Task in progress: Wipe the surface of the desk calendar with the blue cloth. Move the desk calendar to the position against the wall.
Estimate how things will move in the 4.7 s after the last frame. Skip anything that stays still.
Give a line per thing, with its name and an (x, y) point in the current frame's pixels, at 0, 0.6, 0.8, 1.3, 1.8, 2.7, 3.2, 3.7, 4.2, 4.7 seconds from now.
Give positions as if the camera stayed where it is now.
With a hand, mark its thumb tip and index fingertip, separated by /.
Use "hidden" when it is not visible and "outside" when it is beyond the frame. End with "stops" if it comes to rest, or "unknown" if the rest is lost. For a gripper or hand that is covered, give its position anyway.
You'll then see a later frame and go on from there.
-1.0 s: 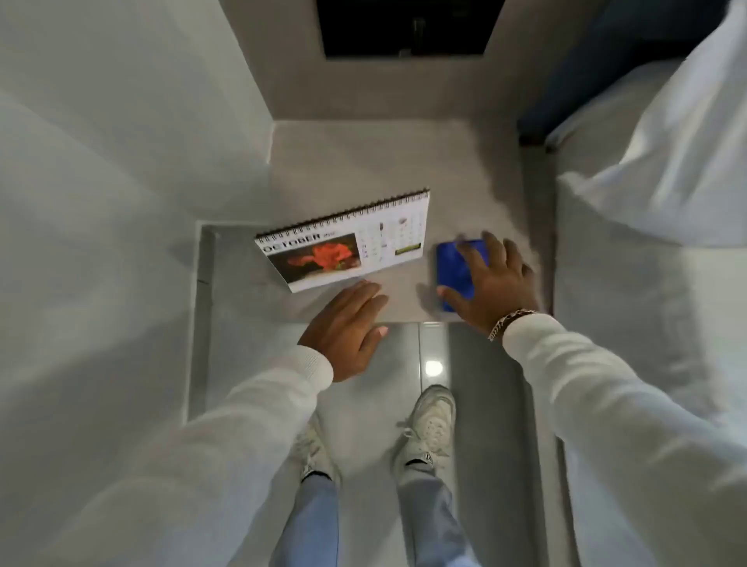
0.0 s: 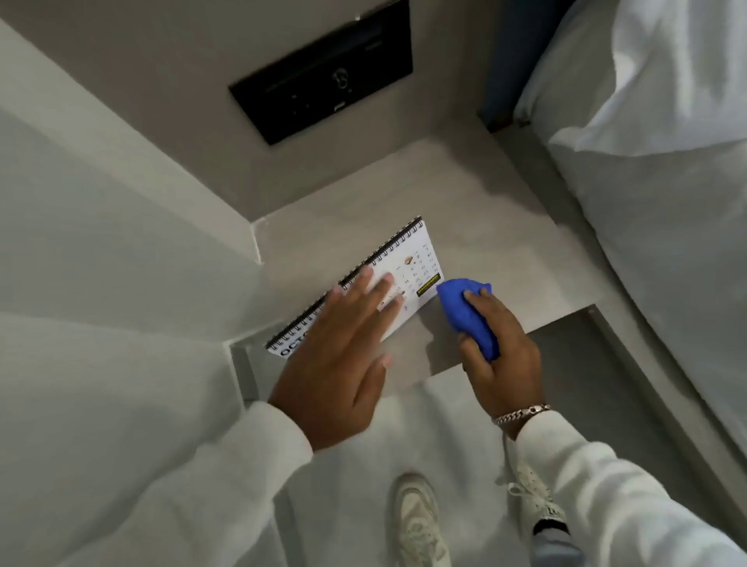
spiral desk calendar: (360, 292) (362, 285) (363, 283) (358, 275) (352, 273) (370, 284) (360, 286) (347, 290) (300, 206) (296, 186)
blue cloth: (469, 313) (391, 286) (392, 301) (368, 302) (359, 299) (484, 289) (509, 256) (496, 267) stops
left hand: (386, 349)/(395, 291) (356, 312)/(363, 240) (359, 318)/(365, 242) (354, 313)/(360, 235) (347, 307)/(355, 231) (358, 306)/(367, 246) (270, 296)/(246, 278) (246, 310)/(279, 334) (212, 201)/(231, 224) (208, 187)/(231, 206)
right hand: (467, 338)/(470, 295) (371, 308)/(389, 267) (365, 315)/(393, 280) (342, 320)/(371, 285) (338, 316)/(363, 280) (490, 307)/(482, 259) (469, 285)/(489, 246) (418, 203)/(421, 244) (365, 139)/(368, 158) (347, 109)/(360, 142)

